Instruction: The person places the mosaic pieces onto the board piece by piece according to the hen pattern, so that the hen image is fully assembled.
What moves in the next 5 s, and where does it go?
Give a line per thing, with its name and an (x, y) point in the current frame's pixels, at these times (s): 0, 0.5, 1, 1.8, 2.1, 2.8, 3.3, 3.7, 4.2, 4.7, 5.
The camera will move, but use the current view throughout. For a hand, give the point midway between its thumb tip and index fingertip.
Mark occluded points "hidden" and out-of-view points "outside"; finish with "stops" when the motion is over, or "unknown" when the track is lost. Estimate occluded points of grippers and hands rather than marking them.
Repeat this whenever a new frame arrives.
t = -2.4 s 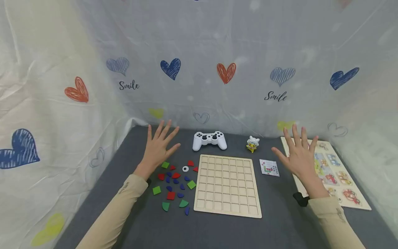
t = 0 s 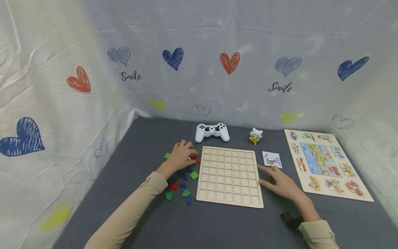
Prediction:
red triangle mosaic piece: (198, 161) (199, 160) (199, 158) (207, 161) stops
left hand: (196, 158) (199, 161) (199, 159) (208, 164) (209, 164) (209, 164) (209, 162) (200, 159) (193, 155) stops

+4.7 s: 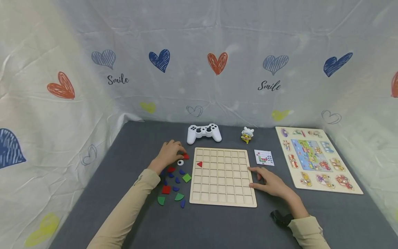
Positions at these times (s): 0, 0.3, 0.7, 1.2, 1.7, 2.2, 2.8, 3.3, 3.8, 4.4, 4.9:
red quarter-circle mosaic piece: (186, 156) (186, 156) (189, 155) (197, 155) (202, 156) (203, 156) (207, 158) stops
left hand: (184, 156) (184, 156) (187, 155) (194, 157) (199, 159) (201, 158) (204, 160) (200, 159) (189, 160) (180, 164) (184, 164)

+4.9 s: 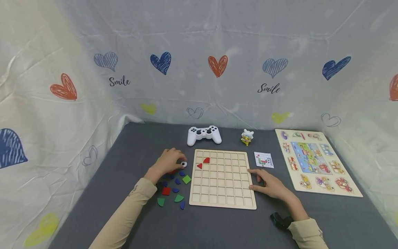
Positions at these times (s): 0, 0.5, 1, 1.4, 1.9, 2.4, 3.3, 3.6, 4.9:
round white eye mosaic piece: (183, 164) (192, 165) (201, 166) (204, 166) stops
light green square mosaic piece: (160, 161) (160, 161) (160, 161) (160, 161) (160, 161) (160, 161) (160, 161) (160, 161) (174, 165)
left hand: (184, 165) (193, 166) (202, 167) (206, 167) (206, 168) (199, 167) (171, 162) (161, 161) (173, 166)

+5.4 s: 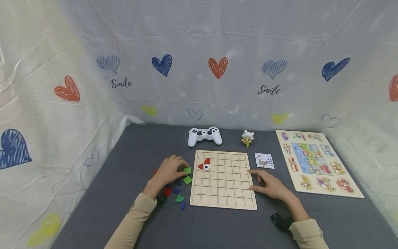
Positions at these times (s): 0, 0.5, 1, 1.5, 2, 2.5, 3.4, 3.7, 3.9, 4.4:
light green square mosaic piece: (187, 170) (199, 174) (205, 174) stops
left hand: (187, 172) (199, 176) (204, 176) (207, 177) (203, 176) (190, 175) (163, 182) (157, 186) stops

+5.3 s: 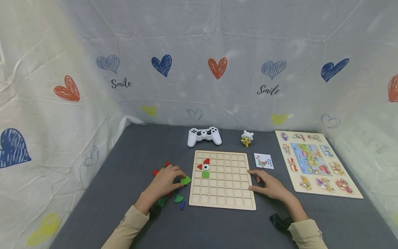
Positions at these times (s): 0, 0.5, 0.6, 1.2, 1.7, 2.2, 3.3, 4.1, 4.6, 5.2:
light green square mosaic piece: (184, 182) (197, 180) (198, 181) (205, 182) stops
dark green quarter-circle mosaic piece: (162, 203) hidden hidden hidden hidden hidden (161, 201) (168, 202) (182, 196) (196, 191)
left hand: (183, 183) (197, 182) (199, 182) (205, 184) (205, 185) (192, 184) (162, 203) (168, 205) (182, 199) (196, 193)

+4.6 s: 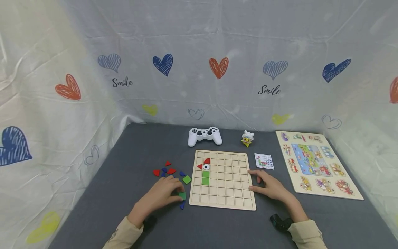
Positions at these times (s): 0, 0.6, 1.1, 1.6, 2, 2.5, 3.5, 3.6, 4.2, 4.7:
dark green quarter-circle mosaic piece: (182, 196) (196, 190) (204, 190) (206, 190) (205, 190) (205, 190) (205, 190) (205, 190) (205, 190) hidden
light green square mosaic piece: (187, 180) (187, 180) (187, 180) (187, 180) (187, 180) (187, 180) (187, 180) (187, 180) (197, 184) (209, 189)
left hand: (182, 198) (196, 193) (203, 191) (205, 191) (203, 190) (188, 190) (187, 182) (186, 182) (197, 185) (210, 190)

